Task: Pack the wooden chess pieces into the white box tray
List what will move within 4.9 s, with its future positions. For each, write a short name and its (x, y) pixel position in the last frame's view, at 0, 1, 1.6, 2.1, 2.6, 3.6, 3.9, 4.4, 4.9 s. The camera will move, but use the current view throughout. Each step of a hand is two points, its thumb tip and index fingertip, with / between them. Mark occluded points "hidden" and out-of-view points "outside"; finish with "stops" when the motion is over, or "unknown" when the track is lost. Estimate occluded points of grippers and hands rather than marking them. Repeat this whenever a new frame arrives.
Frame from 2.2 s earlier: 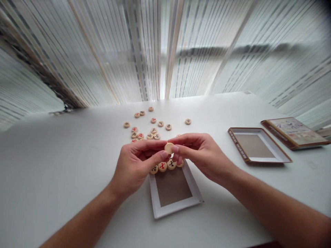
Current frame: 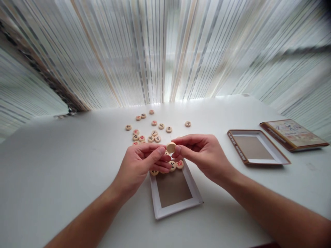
round wooden chess piece with red character: (171, 148) (171, 153) (180, 163) stops
left hand: (168, 148)/(171, 147) (174, 156)/(172, 144) (161, 145)/(163, 144) (161, 146)/(163, 143) (142, 133)/(146, 132) (125, 126)/(129, 127) (125, 126)/(129, 127) (122, 125)/(126, 127) (135, 132)/(137, 134)
right hand: (170, 153)/(170, 144) (173, 157)/(166, 153) (183, 165)/(180, 166) (184, 166)/(180, 167) (182, 160)/(182, 157) (181, 137)/(182, 142) (181, 137)/(181, 142) (183, 132)/(185, 140) (182, 132)/(183, 138)

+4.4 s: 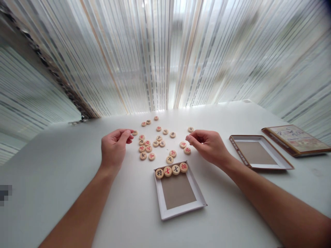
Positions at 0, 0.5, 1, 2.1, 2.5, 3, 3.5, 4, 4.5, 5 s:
round wooden chess piece with black character: (173, 134) (173, 134) (173, 135) (173, 156) (175, 156) (175, 159) (176, 158) (176, 153) (176, 154) (178, 161)
left hand: (130, 131)/(134, 132) (142, 138)/(144, 139) (143, 138)/(145, 141) (177, 157)/(178, 154) (178, 156)/(178, 156) (173, 159)/(177, 158) (175, 158)/(178, 159) (177, 158)/(177, 149) (178, 160)/(178, 149) (179, 167)/(187, 155)
right hand: (186, 138)/(188, 145) (185, 137)/(187, 143) (172, 137)/(173, 134) (173, 170)/(169, 149) (174, 168)/(170, 148) (174, 162)/(171, 152) (176, 159)/(171, 151) (177, 153)/(174, 148) (175, 161)/(169, 149) (175, 168)/(180, 161)

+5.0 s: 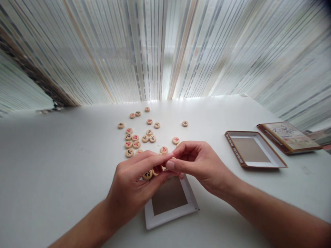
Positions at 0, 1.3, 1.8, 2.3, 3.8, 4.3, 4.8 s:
round wooden chess piece with black character: (168, 164) (169, 165) (170, 166) (170, 165) (168, 156) stops
left hand: (170, 170)/(179, 157) (169, 171)/(179, 158) (170, 172)/(180, 161) (166, 174)/(174, 159) (166, 164)/(165, 153) (167, 163)/(168, 149) (164, 158)/(169, 152)
right hand: (164, 174)/(171, 163) (165, 174)/(173, 166) (167, 176)/(175, 167) (170, 174)/(171, 168) (169, 165)/(164, 149) (169, 157)/(161, 150) (170, 159)/(167, 152)

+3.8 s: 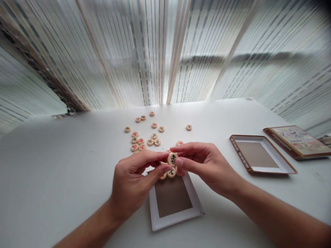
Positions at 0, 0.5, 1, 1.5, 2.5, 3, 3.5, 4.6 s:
round wooden chess piece with black character: (173, 159) (172, 159) (171, 158) (171, 158) (175, 162) (172, 160) (172, 161) (175, 166)
left hand: (171, 167)/(171, 156) (172, 166)/(173, 152) (170, 160)/(174, 155) (169, 161)/(173, 153) (170, 169)/(174, 158) (171, 168)/(171, 158) (174, 166)/(172, 160) (173, 175)/(179, 161)
right hand: (174, 167)/(169, 152) (175, 160)/(166, 153) (175, 162)/(172, 155) (174, 168)/(171, 159) (175, 156)/(176, 165) (175, 168)/(170, 157) (176, 164)/(172, 158) (175, 167)/(174, 168)

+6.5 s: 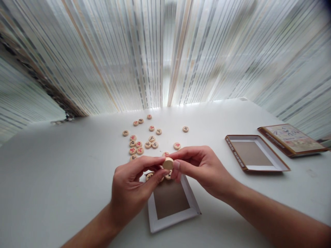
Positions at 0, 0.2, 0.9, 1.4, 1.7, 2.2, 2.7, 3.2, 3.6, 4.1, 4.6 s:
round wooden chess piece with black character: (168, 164) (168, 163) (167, 164) (166, 163) (166, 165) (168, 168) (168, 171) (158, 197) (155, 194) (154, 190) (153, 191)
left hand: (165, 173)/(167, 160) (165, 172)/(165, 160) (168, 171)/(167, 156) (166, 170)/(171, 155) (168, 166)/(176, 161) (168, 166)/(174, 162) (161, 158)/(170, 165) (144, 145)/(152, 152) (146, 147)/(153, 154) stops
right hand: (168, 170)/(163, 159) (168, 169)/(164, 157) (167, 172)/(165, 158) (169, 172)/(160, 157) (168, 173)/(161, 159) (167, 176)/(166, 163) (169, 176)/(166, 167) (158, 200)/(155, 200) (156, 197)/(157, 201) (155, 194)/(155, 197) (155, 195)/(155, 198)

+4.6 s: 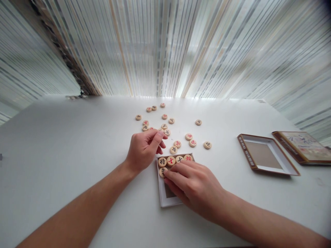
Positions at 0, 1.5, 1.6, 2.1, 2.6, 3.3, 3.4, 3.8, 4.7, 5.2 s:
round wooden chess piece with black character: (154, 108) (154, 108) (154, 108) (154, 108) (154, 108) (153, 108) (154, 108) (176, 132) (186, 150) (187, 151)
left hand: (163, 131)/(167, 142) (155, 132)/(156, 133) (155, 132)/(156, 133) (149, 127)/(150, 128) (144, 122)/(145, 124) (141, 118)/(144, 121) (142, 118)/(145, 120) (160, 129)/(162, 132) (183, 150)/(187, 149) (188, 153)/(191, 150)
right hand: (167, 175)/(165, 178) (195, 133)/(193, 137) (194, 133)/(193, 137) (193, 134)/(191, 138) (179, 127)/(176, 130) (147, 108)/(148, 103) (147, 107)/(148, 102) (171, 134)/(173, 127) (186, 154)/(183, 147) (187, 158)/(186, 149)

